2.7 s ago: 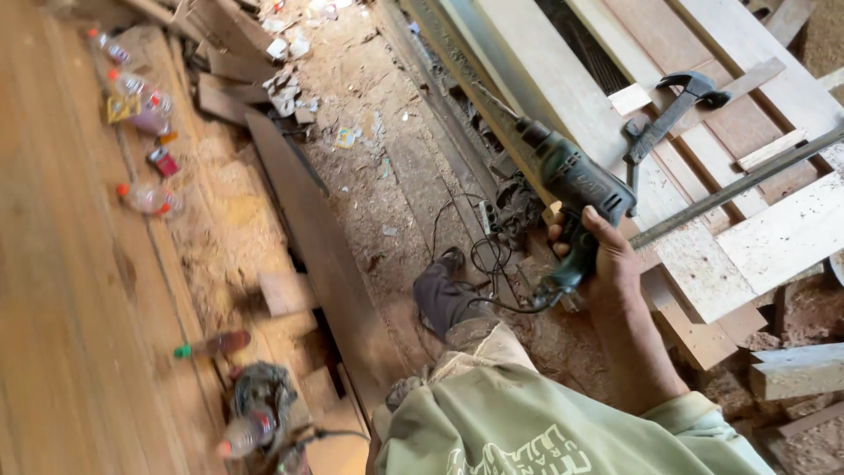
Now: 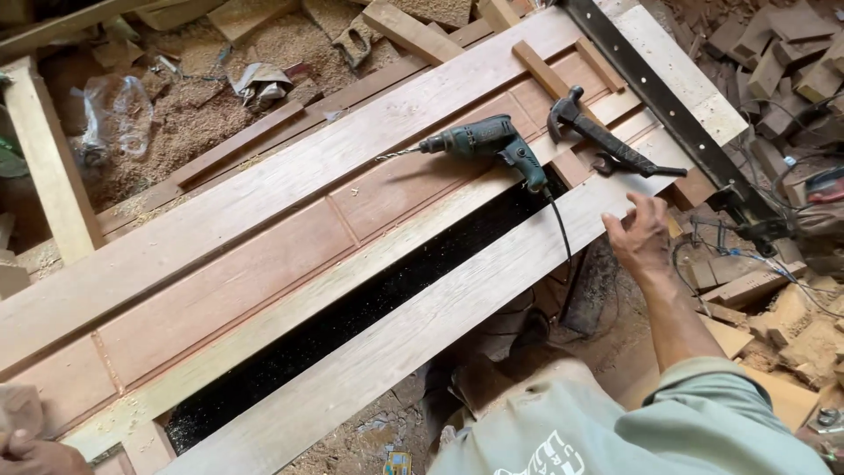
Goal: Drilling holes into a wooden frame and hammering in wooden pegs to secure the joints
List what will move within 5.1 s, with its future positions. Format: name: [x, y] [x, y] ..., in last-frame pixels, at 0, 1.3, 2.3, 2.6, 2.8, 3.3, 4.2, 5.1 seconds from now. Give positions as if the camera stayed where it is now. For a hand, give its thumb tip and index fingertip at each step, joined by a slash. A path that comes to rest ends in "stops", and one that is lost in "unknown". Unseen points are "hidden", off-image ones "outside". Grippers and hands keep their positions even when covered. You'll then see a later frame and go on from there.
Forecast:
black claw hammer: [593, 132] [748, 74] [718, 104] [721, 102] [723, 101] [715, 101] [716, 103] [788, 255]
clear plastic tub of wooden pegs: hidden [668, 152] [631, 143] [616, 138] [618, 134] [652, 88] [657, 96] [657, 96]
long flat brown wood strip: [554, 83] [554, 83] [554, 83] [554, 83] [554, 83] [554, 83] [559, 81] [804, 120]
right hand: [607, 214]/[625, 196] [770, 100]/[766, 91] [729, 129]/[745, 115] [732, 127]/[746, 113] [732, 127]/[747, 112] [725, 126]/[739, 111] [723, 128]/[738, 113] [793, 262]/[795, 273]

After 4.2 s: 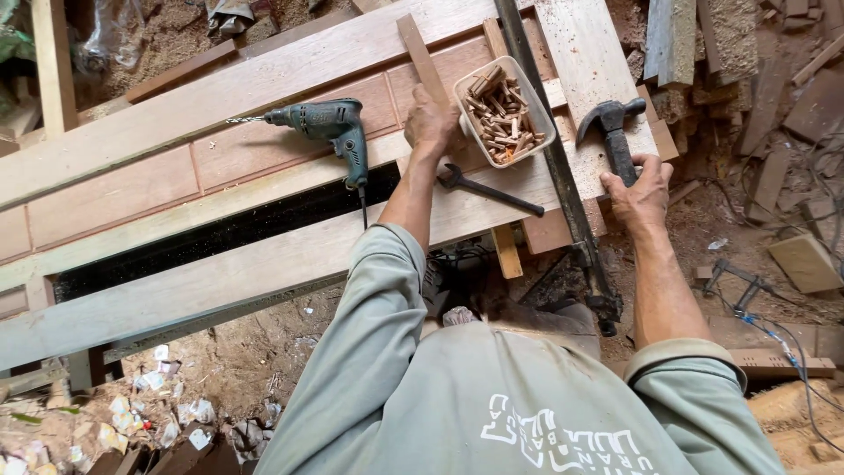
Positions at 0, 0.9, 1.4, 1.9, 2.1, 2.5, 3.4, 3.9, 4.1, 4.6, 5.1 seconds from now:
black claw hammer: [616, 141] [736, 348] [765, 309] [801, 259] [814, 224] [718, 92] [613, 34] [582, 61] [597, 51] [664, 41] [726, 64]
long flat brown wood strip: [427, 74] [699, 209] [679, 78] [626, 24] [625, 33] stops
small wooden peg: hidden hidden hidden hidden hidden hidden [504, 157] [554, 144] [583, 128] [638, 112] [655, 104]
left hand: [460, 106]/[431, 95] [678, 242]/[631, 231] [672, 122]/[645, 116] [665, 76]/[625, 70] [628, 117]/[635, 123] [492, 142]/[482, 138] [515, 148]/[508, 146] [566, 128]/[553, 130] [581, 131]/[576, 126] [649, 110]/[624, 105] [663, 99]/[652, 100]
right hand: [604, 176]/[634, 162] [728, 358]/[731, 370] unknown

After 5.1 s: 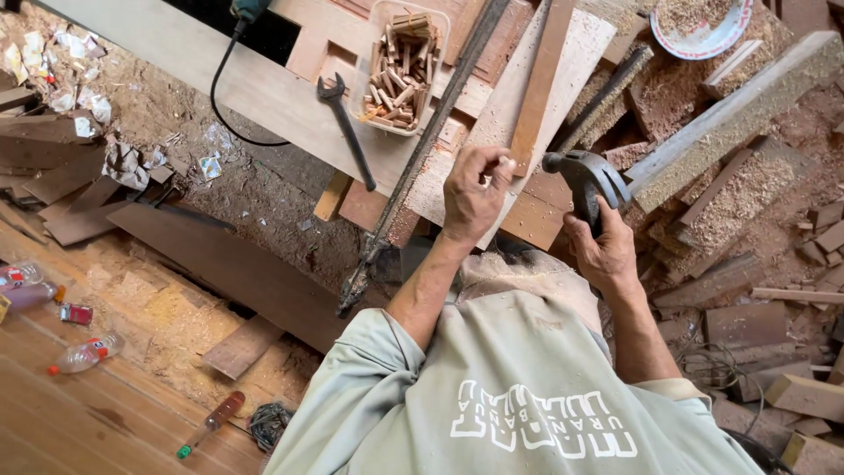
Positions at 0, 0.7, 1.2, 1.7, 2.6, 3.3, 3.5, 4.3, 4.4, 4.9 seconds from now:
black claw hammer: [589, 185] [569, 164] [570, 158] [556, 161] [558, 156] [553, 158] [561, 159] [568, 154] [578, 152] [564, 163]
right hand: [575, 212]/[579, 215] [567, 200]/[577, 168] [564, 196]/[570, 166] [561, 195]/[562, 169] [562, 194]/[560, 168] [559, 193]/[560, 164] [566, 192]/[567, 165] [570, 192]/[571, 162] [574, 195]/[581, 163] [567, 195]/[569, 168]

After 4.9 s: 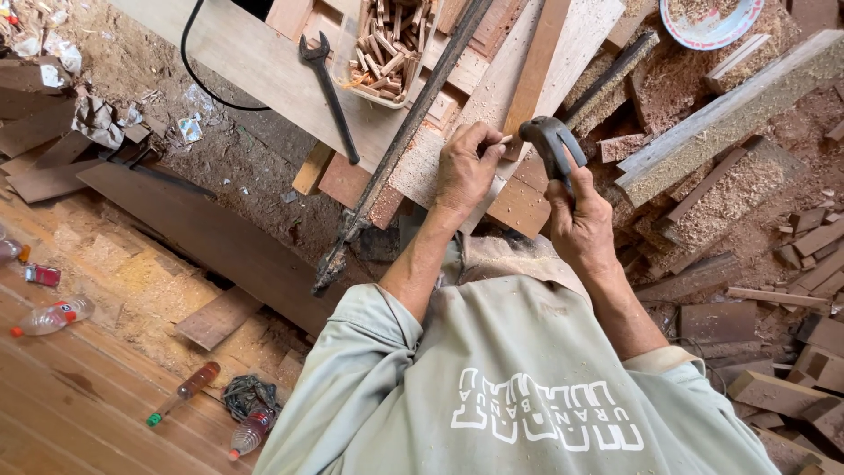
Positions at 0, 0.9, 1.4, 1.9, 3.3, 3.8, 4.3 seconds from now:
black claw hammer: [554, 146] [551, 144] [550, 172] [524, 190] [460, 172] [472, 175] [493, 174]
small wooden peg: [505, 140] [410, 153] [428, 160] [440, 160] hidden hidden hidden
left hand: [502, 148]/[499, 141] [418, 158]/[415, 154] [429, 163]/[428, 154] [435, 160]/[436, 155] [445, 165]/[441, 160] [446, 167]/[434, 148] [444, 211]/[418, 205]
right hand: [554, 181]/[559, 152] [542, 192]/[556, 153] [542, 222]/[557, 183] [526, 234]/[533, 200] [485, 222]/[474, 184] [490, 217]/[491, 173] [508, 218]/[512, 185]

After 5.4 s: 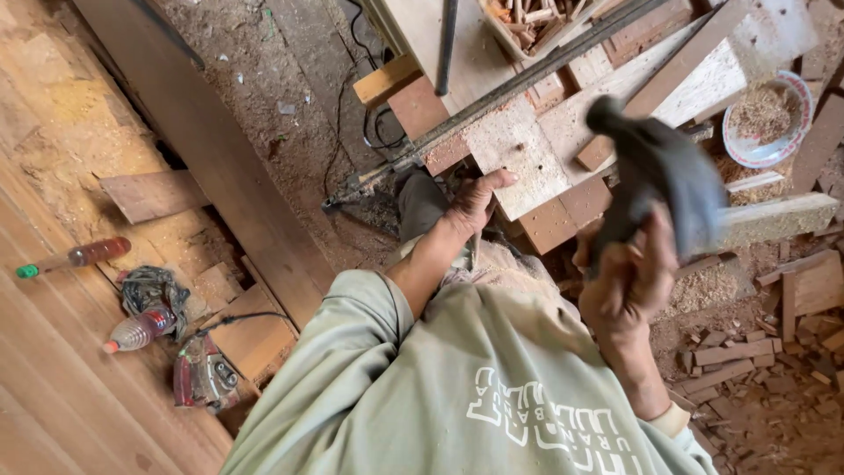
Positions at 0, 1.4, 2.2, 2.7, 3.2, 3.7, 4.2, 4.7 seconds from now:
black claw hammer: [646, 178] [544, 155] [661, 215] [646, 179] [624, 161] [590, 148] [550, 148] [598, 130]
left hand: [514, 179]/[512, 174] [518, 181]/[513, 172] [515, 182]/[508, 169] [515, 177]/[508, 168] [514, 176]/[507, 169] [516, 176]/[507, 174] [511, 181]/[508, 175] [504, 203]/[491, 212]
right hand: [619, 249]/[642, 215] [567, 215]/[567, 171] [607, 234]/[594, 213] [617, 235]/[612, 205] [606, 230]/[626, 183] [587, 216]/[598, 175] [561, 211]/[568, 172] [597, 183]/[610, 146]

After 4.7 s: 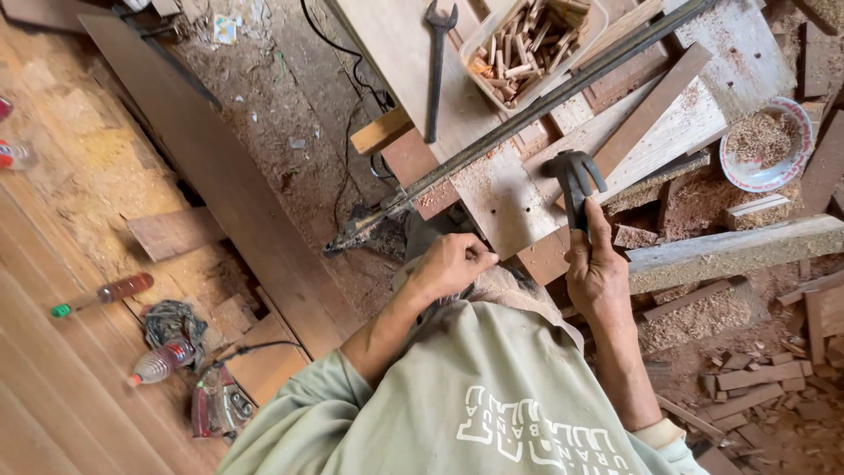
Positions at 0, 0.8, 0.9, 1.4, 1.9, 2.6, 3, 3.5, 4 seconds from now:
black claw hammer: [575, 185] [578, 186] [577, 184] [575, 184] [575, 189] [584, 210] [580, 233] [573, 232] [573, 232]
small wooden peg: hidden hidden hidden [536, 83] [525, 142] [528, 175] [487, 196] [488, 208] [490, 207]
left hand: [493, 250]/[482, 257] [516, 31]/[510, 41] [520, 29]/[509, 42] [532, 93]/[525, 85] [527, 154]/[527, 126] [541, 176]/[538, 170] [491, 197]/[489, 191] [491, 208]/[489, 206] [494, 209]/[491, 204]
right hand: [577, 234]/[588, 200] [575, 241]/[590, 203] [575, 240]/[591, 202] [572, 239]/[588, 202] [573, 239]/[585, 207] [567, 259]/[592, 225] [565, 284]/[591, 250] [557, 279]/[579, 253] [557, 281]/[579, 254]

